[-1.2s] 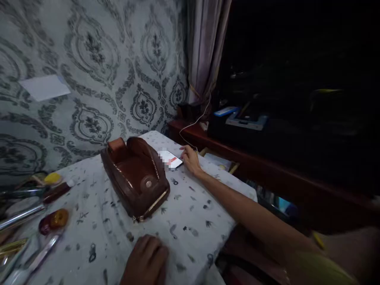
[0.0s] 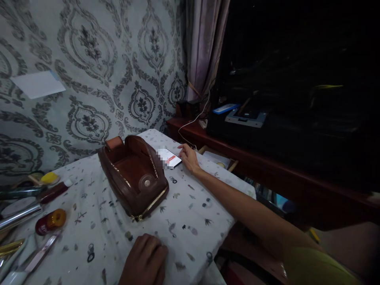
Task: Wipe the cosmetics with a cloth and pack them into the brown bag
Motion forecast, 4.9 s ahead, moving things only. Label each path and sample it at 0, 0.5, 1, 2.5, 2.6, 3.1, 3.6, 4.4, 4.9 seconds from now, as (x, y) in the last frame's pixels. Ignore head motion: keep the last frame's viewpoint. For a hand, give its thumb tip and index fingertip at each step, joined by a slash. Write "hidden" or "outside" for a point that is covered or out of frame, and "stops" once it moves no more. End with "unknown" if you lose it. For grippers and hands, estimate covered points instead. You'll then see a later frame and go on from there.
right hand: (183, 155)/(177, 149) (183, 155)/(177, 149) (183, 155)/(177, 149) (184, 154)/(178, 148) (184, 154)/(178, 148) (183, 153)/(178, 148) (180, 148)/(176, 142) (45, 238)/(72, 253) (62, 230)/(81, 243)

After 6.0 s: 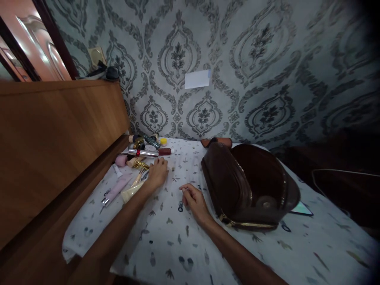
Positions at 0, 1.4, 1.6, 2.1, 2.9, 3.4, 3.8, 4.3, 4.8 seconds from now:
silver tube with red band: (144, 153) (136, 153) (132, 159) (137, 175) (141, 178) stops
peach tube with gold cap: (135, 162) (135, 162) (135, 162) (135, 162) (132, 163) (126, 170) (129, 167) (122, 171) (122, 171)
left hand: (166, 170)/(167, 165) (136, 159)/(135, 161) (131, 165)/(131, 164) (134, 180)/(134, 180) (125, 167)/(125, 164) (115, 180)/(112, 178) (123, 172)/(118, 174) (153, 153)/(150, 149) (153, 149)/(150, 146)

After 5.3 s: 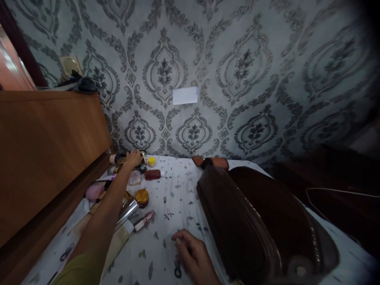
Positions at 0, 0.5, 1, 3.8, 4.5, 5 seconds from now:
glittery square compact with gold trim: hidden hidden (172, 186) (178, 230) (177, 232) (172, 242)
left hand: (143, 158)/(140, 153) (143, 161)/(142, 158) (171, 189)/(165, 188) (145, 160)/(144, 158) (177, 193)/(181, 190) unknown
right hand: (176, 236)/(172, 244) (177, 237)/(172, 246) (188, 227)/(176, 219) (184, 226)/(177, 225) (182, 228)/(181, 233) (177, 221)/(181, 227)

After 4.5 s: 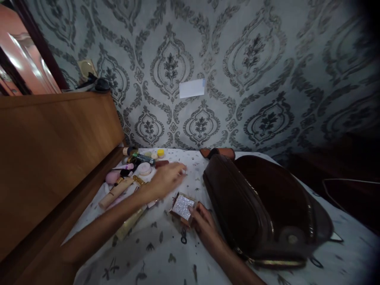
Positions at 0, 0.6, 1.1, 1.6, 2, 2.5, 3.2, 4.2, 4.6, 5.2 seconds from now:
glittery square compact with gold trim: (183, 207) (180, 207) (179, 207) (170, 194) (177, 199) (181, 199) (177, 201) (169, 214) (174, 212) (172, 211)
silver tube with red band: (133, 199) (133, 199) (133, 199) (133, 199) (133, 199) (126, 179) hidden (127, 190) stops
right hand: (188, 206)/(188, 211) (184, 202)/(188, 207) (182, 203)/(185, 204) (176, 191)/(179, 195) (183, 198)/(181, 198) (186, 198)/(185, 197) (181, 204)/(181, 197) (171, 221)/(168, 207) (174, 219)/(175, 206) (185, 207)/(171, 214)

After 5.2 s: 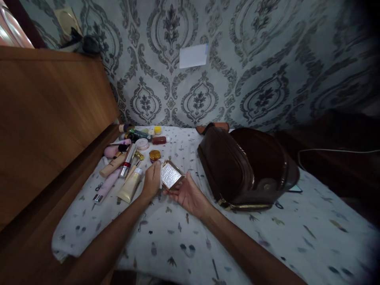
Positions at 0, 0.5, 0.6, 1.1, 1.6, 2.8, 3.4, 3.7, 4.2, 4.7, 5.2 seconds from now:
glittery square compact with gold trim: (171, 174) (170, 174) (170, 174) (174, 174) (183, 179) (175, 178) (176, 187) (176, 182) (180, 178) (186, 173) (182, 172)
small white cloth: (161, 179) (161, 181) (163, 182) (170, 168) (178, 174) (164, 178) (176, 176) (171, 171) (175, 170) (179, 170) (173, 171)
left hand: (160, 161)/(162, 171) (158, 159)/(165, 164) (158, 159)/(167, 163) (167, 164)/(173, 163) (182, 183)/(185, 170) (164, 162)/(170, 164) (176, 174)/(182, 168) (170, 167)/(175, 166) (174, 176)/(182, 166) (181, 184)/(189, 174) (171, 169)/(173, 163)
right hand: (183, 169)/(170, 177) (174, 183)/(174, 170) (173, 184)/(176, 168) (171, 187)/(182, 163) (175, 184)/(188, 162) (179, 177)/(179, 176) (177, 178)/(179, 182) (180, 175)/(181, 180) (183, 174)/(182, 173) (190, 170)/(190, 170) (189, 170)/(188, 168)

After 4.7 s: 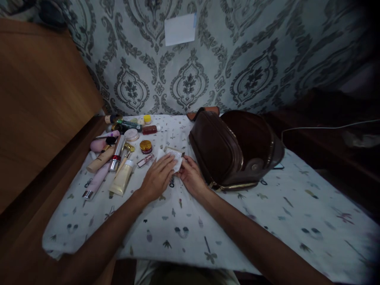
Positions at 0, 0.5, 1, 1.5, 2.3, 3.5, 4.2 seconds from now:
glittery square compact with gold trim: (178, 161) (173, 160) (168, 164) (170, 158) (174, 159) (171, 160) (169, 157)
small white cloth: (170, 158) (164, 159) (154, 164) (157, 171) (161, 174) hidden (154, 165)
left hand: (172, 172)/(180, 161) (162, 158)/(164, 152) (154, 154)/(156, 151) (154, 152)/(161, 153) (166, 162)/(167, 153) unknown
right hand: (181, 158)/(182, 157) (180, 157)/(179, 155) (177, 159)/(175, 159) (179, 159)/(181, 156) (171, 167)/(178, 153) (178, 168)/(175, 150) (178, 162)/(179, 157)

